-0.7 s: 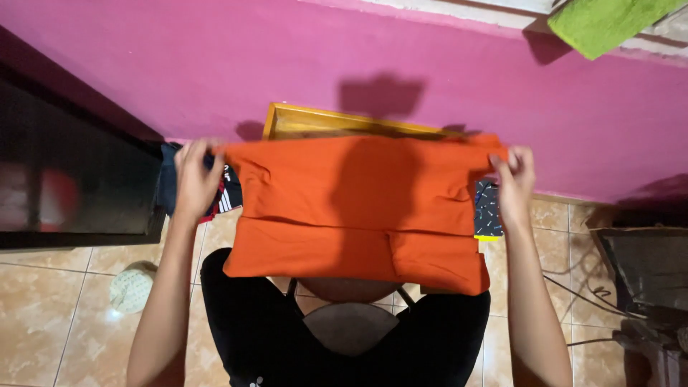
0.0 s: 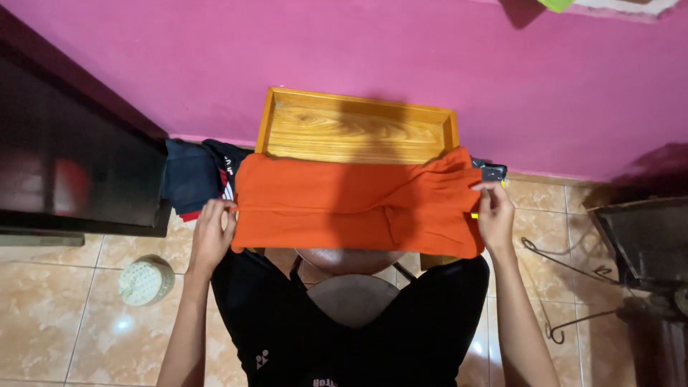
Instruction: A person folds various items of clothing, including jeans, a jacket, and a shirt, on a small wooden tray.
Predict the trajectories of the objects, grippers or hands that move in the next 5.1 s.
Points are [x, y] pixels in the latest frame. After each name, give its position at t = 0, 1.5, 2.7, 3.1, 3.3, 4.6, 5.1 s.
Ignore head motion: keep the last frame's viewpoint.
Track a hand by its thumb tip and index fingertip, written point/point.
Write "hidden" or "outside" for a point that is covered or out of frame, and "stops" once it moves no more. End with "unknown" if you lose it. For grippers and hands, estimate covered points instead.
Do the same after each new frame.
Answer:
orange garment: [358, 206] [358, 205] [377, 207] [375, 208] [380, 209] [344, 216] [371, 210]
left hand: [232, 213]/[233, 207] [247, 184]/[252, 196] [283, 237]/[268, 230] [277, 240]/[280, 247] [294, 231]/[292, 236] [278, 230]/[271, 234] [398, 280]/[393, 254]
right hand: [484, 190]/[474, 188] [470, 172]/[462, 167] [325, 201]/[330, 194] [316, 233]/[333, 206] [294, 268]/[323, 230] [402, 245]/[405, 247] [397, 244]/[395, 242]

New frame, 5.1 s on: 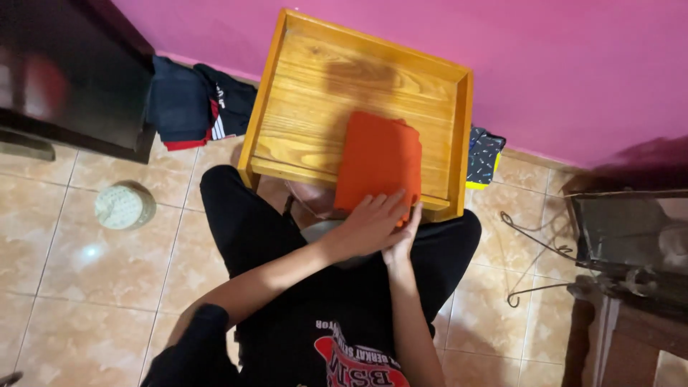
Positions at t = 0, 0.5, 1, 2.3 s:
orange garment: [380, 163] [386, 152] [116, 84] [308, 72]
left hand: [404, 232]/[402, 207] [316, 218]/[313, 201] [312, 214]/[315, 200] [399, 162]/[390, 142]
right hand: [400, 200]/[397, 199] [388, 152]/[394, 143] [158, 177]/[170, 145] [444, 157]/[472, 159]

